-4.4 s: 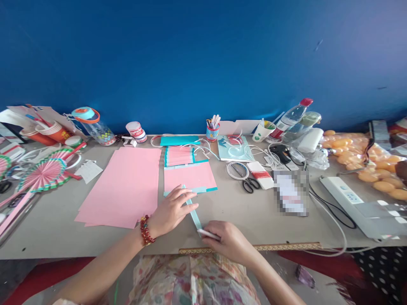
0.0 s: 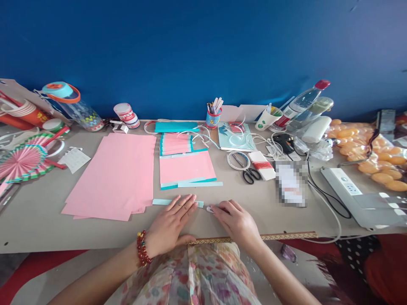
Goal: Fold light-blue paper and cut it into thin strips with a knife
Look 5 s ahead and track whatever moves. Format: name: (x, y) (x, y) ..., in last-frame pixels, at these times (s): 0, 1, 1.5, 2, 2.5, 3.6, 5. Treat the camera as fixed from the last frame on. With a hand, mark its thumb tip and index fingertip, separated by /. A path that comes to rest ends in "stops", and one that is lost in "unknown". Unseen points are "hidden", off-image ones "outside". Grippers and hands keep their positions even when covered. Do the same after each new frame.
small white craft knife: (210, 208) (209, 210) (211, 211) (209, 211) (207, 210) (205, 211) (200, 210)
right hand: (218, 211)/(212, 206) (217, 216)/(211, 208) (221, 217)/(213, 210) (218, 218)/(211, 209) (217, 217)/(209, 208) (215, 216)/(207, 208) (209, 216)/(203, 208)

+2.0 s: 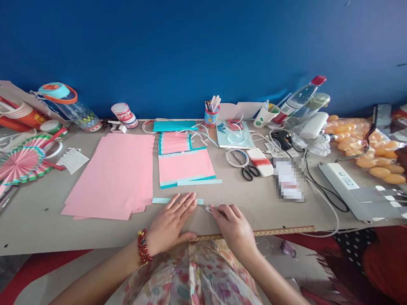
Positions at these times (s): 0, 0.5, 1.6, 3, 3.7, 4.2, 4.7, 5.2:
small white craft knife: (209, 208) (207, 208) (205, 209) (200, 208) (208, 203) (206, 203) (202, 205) (201, 205)
folded light-blue paper: hidden hidden (178, 201) (178, 201) (191, 200) stops
right hand: (218, 215)/(211, 206) (217, 214)/(209, 205) (214, 213)/(207, 205) (209, 213)/(202, 205) (218, 207)/(210, 202) (217, 207)/(207, 202) (211, 209)/(203, 204) (211, 209)/(203, 204)

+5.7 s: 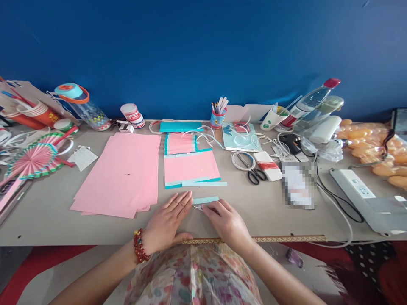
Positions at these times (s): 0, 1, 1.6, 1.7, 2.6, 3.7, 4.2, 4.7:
small white craft knife: (200, 207) (199, 209) (197, 208) (196, 209) (191, 210) (184, 211) (179, 229) (214, 211)
left hand: (195, 237)/(196, 200) (184, 236)/(188, 204) (166, 218)/(173, 196) (165, 214)/(173, 196) (166, 211)/(174, 194) (165, 210)/(173, 192) (167, 212)/(177, 194) (180, 202)/(179, 202)
right hand: (210, 212)/(203, 207) (208, 214)/(201, 209) (207, 212)/(199, 210) (207, 213)/(199, 210) (202, 213)/(194, 209) (193, 213)/(186, 210) (192, 230)/(185, 227) (227, 218)/(217, 211)

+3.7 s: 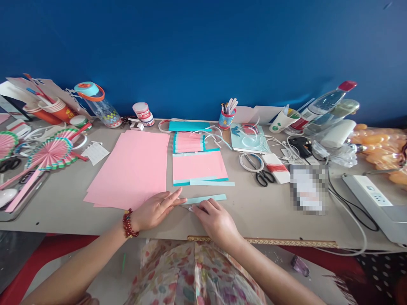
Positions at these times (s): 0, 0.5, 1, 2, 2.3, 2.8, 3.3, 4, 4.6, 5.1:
small white craft knife: (192, 208) (187, 226) (222, 210) (223, 211) (222, 211) (222, 211) (234, 205) (236, 208) (232, 207) (231, 208)
folded light-blue paper: (202, 200) (201, 200) (201, 195) (200, 194) (201, 191) (200, 195) (201, 201) stops
left hand: (173, 207)/(182, 189) (176, 208)/(186, 191) (187, 200)/(186, 199) (189, 199)/(193, 191) (186, 190)/(193, 190) (185, 188)/(193, 192) (195, 203)/(197, 200) (201, 203)/(203, 205) (211, 231)/(219, 206) (213, 239)/(220, 204)
right hand: (201, 211)/(193, 207) (199, 227)/(192, 224) (235, 218)/(225, 210) (236, 219)/(225, 212) (236, 219)/(225, 211) (237, 218)/(226, 211) (248, 213)/(237, 206) (247, 213)/(237, 206) (244, 212)/(234, 206) (244, 213)/(234, 207)

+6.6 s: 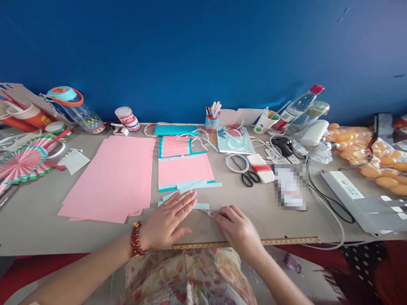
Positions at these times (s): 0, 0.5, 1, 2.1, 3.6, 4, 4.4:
small white craft knife: (210, 213) (207, 214) (201, 214) (192, 213) (183, 212) (180, 213) (179, 211)
left hand: (191, 230)/(199, 202) (190, 241)/(197, 205) (190, 241)/(196, 204) (180, 240)/(187, 205) (161, 238)/(168, 206) (156, 235)/(164, 204) (156, 229)/(163, 203)
right hand: (221, 217)/(212, 214) (218, 217)/(209, 214) (211, 219)/(203, 215) (200, 218)/(195, 214) (192, 216)/(186, 213) (189, 216)/(182, 212) (188, 216)/(182, 211)

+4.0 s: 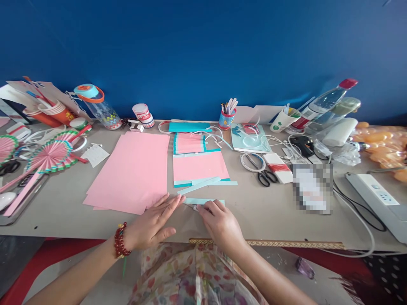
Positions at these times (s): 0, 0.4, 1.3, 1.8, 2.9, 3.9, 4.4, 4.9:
small white craft knife: (196, 208) (195, 207) (194, 205) (193, 207) (188, 206) (213, 225) stops
folded light-blue paper: (200, 202) (200, 201) (201, 201) (201, 202) (201, 201) (204, 201) (204, 193) (204, 193)
left hand: (175, 228)/(181, 199) (174, 223)/(181, 198) (164, 212)/(176, 191) (165, 207)/(180, 185) (165, 203)/(178, 181) (192, 201)/(189, 201) (191, 187)/(191, 192) (190, 188)/(194, 187)
right hand: (205, 212)/(198, 208) (204, 212)/(197, 207) (203, 210)/(198, 207) (202, 210)/(197, 207) (196, 210)/(192, 208) (228, 229)/(217, 224) stops

